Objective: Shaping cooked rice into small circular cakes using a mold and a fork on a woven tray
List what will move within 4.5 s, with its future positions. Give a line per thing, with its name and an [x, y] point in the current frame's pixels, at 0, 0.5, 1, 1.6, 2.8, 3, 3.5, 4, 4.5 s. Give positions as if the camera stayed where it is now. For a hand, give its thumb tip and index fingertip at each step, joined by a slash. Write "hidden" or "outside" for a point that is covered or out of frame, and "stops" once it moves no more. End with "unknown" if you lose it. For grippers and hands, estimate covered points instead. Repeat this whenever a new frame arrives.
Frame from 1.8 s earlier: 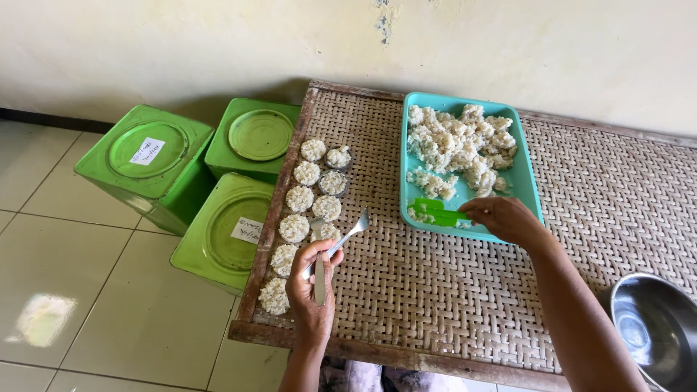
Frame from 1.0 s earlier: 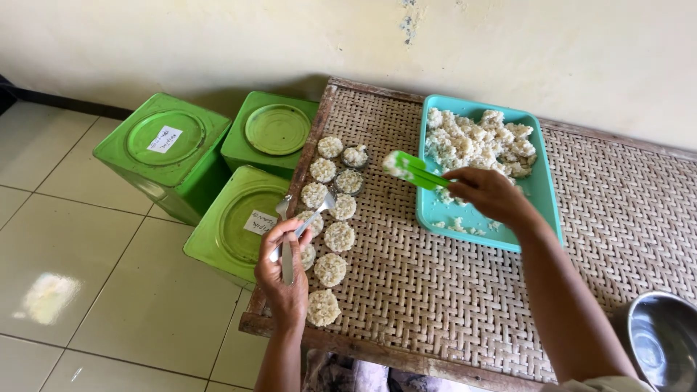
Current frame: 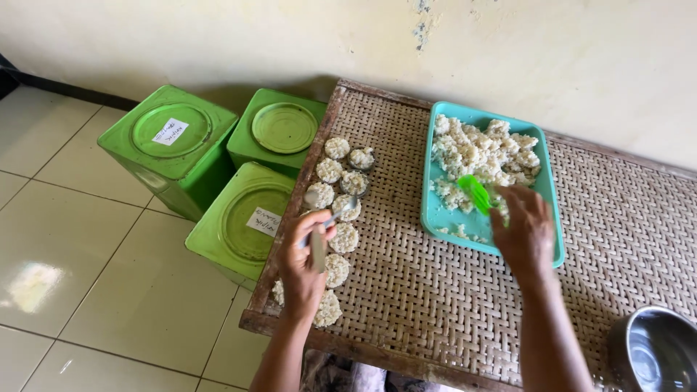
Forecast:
green plastic spatula: [481, 200] [495, 205] stops
metal fork: [317, 240] [369, 178] [400, 164] [397, 171] [390, 165] [385, 171] [385, 169] [384, 173] [399, 167]
small metal spoon: [331, 219] [354, 184] [335, 179] [331, 191] [331, 182] [327, 183] stops
left hand: [323, 226]/[328, 212] [366, 191]/[373, 169] [326, 179]/[330, 165] [322, 192]/[328, 181] [320, 184]/[325, 174] [318, 185]/[323, 172] stops
right hand: [497, 205]/[497, 191] [368, 193]/[368, 188] [420, 158]/[413, 152] [413, 163]/[406, 159] [404, 165]/[397, 163] [400, 169]/[392, 166] [398, 169]/[390, 165] [401, 168]/[393, 166] [418, 163]/[408, 160]

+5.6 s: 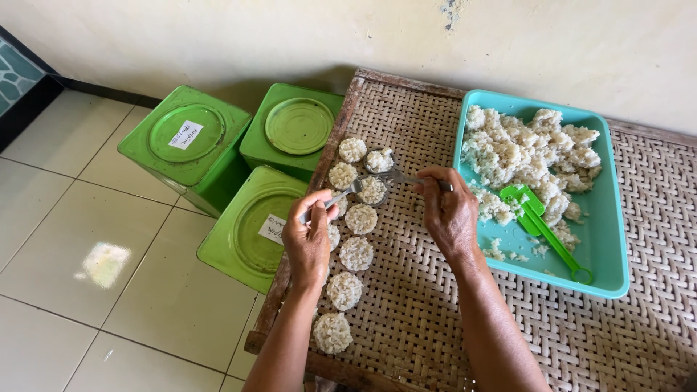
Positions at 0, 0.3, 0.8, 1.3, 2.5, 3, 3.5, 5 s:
metal fork: [414, 180] [407, 181] [405, 187] [420, 147] [408, 147] [422, 143] [413, 152] [397, 145]
small metal spoon: [334, 199] [337, 197] [326, 203] [347, 166] [343, 172] [354, 173] [348, 170] [343, 164]
left hand: [322, 203]/[328, 191] [326, 201]/[333, 188] [314, 208]/[319, 194] [341, 164]/[346, 154] [336, 170]/[343, 161] [345, 171]/[351, 162] [337, 171]/[344, 162] [335, 166]/[340, 154]
right hand: [432, 176]/[422, 174] [423, 179]/[413, 178] [427, 179]/[415, 179] [431, 149]/[423, 146] [428, 144]/[418, 144] [434, 141]/[424, 142] [435, 147]/[423, 149] [419, 141]/[408, 144]

